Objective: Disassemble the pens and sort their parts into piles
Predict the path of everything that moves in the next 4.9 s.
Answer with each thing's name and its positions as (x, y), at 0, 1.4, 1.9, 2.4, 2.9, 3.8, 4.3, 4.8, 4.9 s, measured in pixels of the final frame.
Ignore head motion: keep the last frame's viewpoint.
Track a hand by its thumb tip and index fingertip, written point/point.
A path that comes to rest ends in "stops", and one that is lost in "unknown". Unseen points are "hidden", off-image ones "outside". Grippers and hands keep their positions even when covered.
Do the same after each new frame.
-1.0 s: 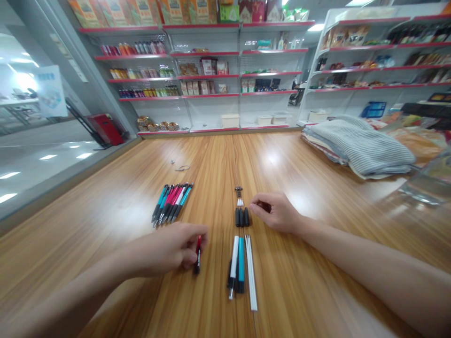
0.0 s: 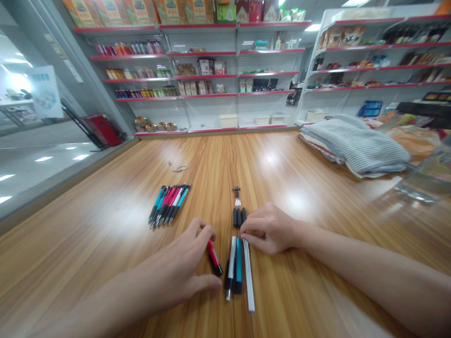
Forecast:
red pen barrel: (214, 257) (224, 272) (223, 270) (222, 269) (221, 268) (221, 267) stops
left hand: (218, 279)/(213, 252) (233, 302)/(237, 269) (234, 298)/(235, 267) (234, 296)/(233, 264) (220, 300)/(226, 266) (228, 297)/(226, 259) (238, 334)/(248, 279) (237, 318)/(248, 284) (230, 295)/(244, 275)
right hand: (247, 238)/(245, 237) (252, 251)/(246, 255) (248, 265)/(249, 264) (244, 271)/(249, 264) (244, 274)/(249, 266) (254, 261)/(246, 257) (258, 250)/(245, 256) (256, 246)/(244, 255) (256, 247)/(243, 254)

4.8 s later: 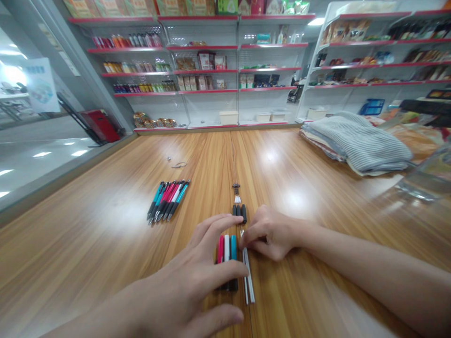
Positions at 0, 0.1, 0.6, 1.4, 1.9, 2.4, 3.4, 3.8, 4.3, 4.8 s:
blue pen with black grip: (179, 198) (179, 198) (179, 198) (179, 198) (180, 195) (198, 195) (225, 198) (228, 199) (230, 201) (230, 204)
left hand: (235, 314)/(247, 280) (229, 291)/(242, 271) (204, 236)/(209, 216) (173, 196)/(173, 193) (184, 205)/(178, 200) (191, 202)/(191, 199) (210, 199)/(208, 192) (212, 199)/(214, 197) (215, 203)/(216, 204) (214, 205)/(215, 212)
right hand: (255, 243)/(243, 251) (255, 243)/(242, 251) (257, 254)/(242, 266) (258, 250)/(243, 259) (256, 225)/(247, 227) (252, 218)/(245, 222) (252, 203)/(259, 212) (256, 197)/(264, 210) (256, 195)/(268, 210) (256, 197)/(264, 210)

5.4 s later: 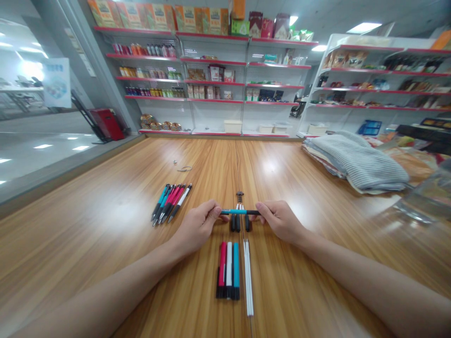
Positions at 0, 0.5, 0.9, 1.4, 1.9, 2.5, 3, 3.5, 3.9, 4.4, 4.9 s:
blue pen with black grip: (235, 212) (233, 213) (233, 213) (235, 211) (234, 208) (234, 212) (235, 210) (234, 212) (235, 207) (235, 202) (235, 208)
left hand: (222, 209)/(222, 219) (221, 207)/(223, 218) (221, 207)/(223, 218) (220, 208)/(222, 217) (221, 209)/(225, 208) (225, 211)/(231, 211) (225, 209)/(232, 209) (226, 211)/(234, 209) (226, 212)/(226, 207) (218, 204)/(218, 203) (218, 209)/(212, 220)
right hand: (258, 205)/(260, 223) (256, 208)/(262, 227) (256, 208)/(261, 228) (257, 206)/(260, 226) (257, 200)/(263, 214) (255, 198)/(255, 212) (257, 197)/(257, 212) (255, 198)/(257, 213) (259, 195)/(257, 210) (260, 197)/(270, 215) (259, 200)/(271, 215)

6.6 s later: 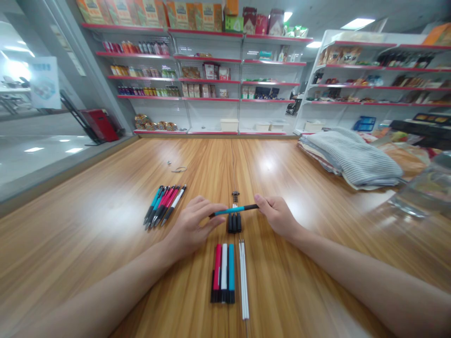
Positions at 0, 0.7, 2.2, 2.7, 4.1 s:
blue pen with black grip: (234, 209) (235, 210) (229, 217) (213, 206) (209, 183)
left hand: (220, 218)/(227, 210) (221, 219)/(226, 212) (222, 222)/(229, 217) (208, 211)/(213, 211) (207, 185)/(211, 189)
right hand: (257, 197)/(269, 215) (258, 195)/(271, 213) (251, 205)/(259, 223) (250, 204)/(251, 210) (249, 188)/(248, 191)

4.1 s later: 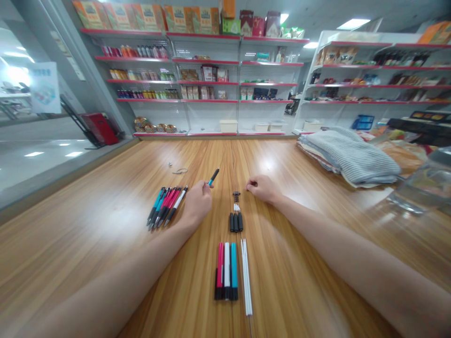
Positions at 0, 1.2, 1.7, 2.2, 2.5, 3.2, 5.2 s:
left hand: (208, 186)/(212, 190) (212, 189)/(216, 192) (212, 190)/(216, 192) (213, 190)/(217, 192) (213, 190)/(217, 193) (214, 190)/(218, 192) (216, 189)/(220, 194)
right hand: (249, 187)/(249, 191) (249, 190)/(248, 193) (248, 189)/(245, 188) (249, 190)/(245, 189) (247, 190)/(238, 186) (248, 191)/(238, 184) unknown

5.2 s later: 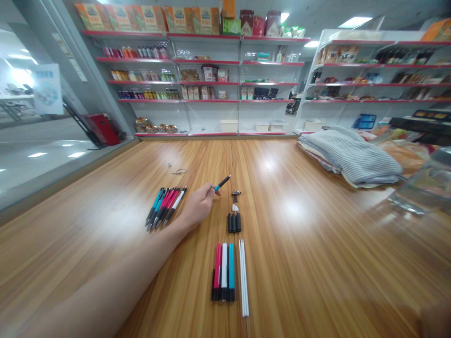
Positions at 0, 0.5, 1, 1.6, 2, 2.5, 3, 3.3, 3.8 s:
blue pen with black grip: (216, 189) (215, 188) (204, 193) (235, 217) (236, 216) (234, 216) stops
left hand: (214, 190)/(219, 195) (214, 189)/(219, 194) (204, 198)/(207, 197) (226, 220)/(233, 216) (229, 217)/(231, 216) (228, 216)/(226, 222) (228, 220)/(226, 225) (227, 219)/(228, 219) (224, 222)/(221, 229)

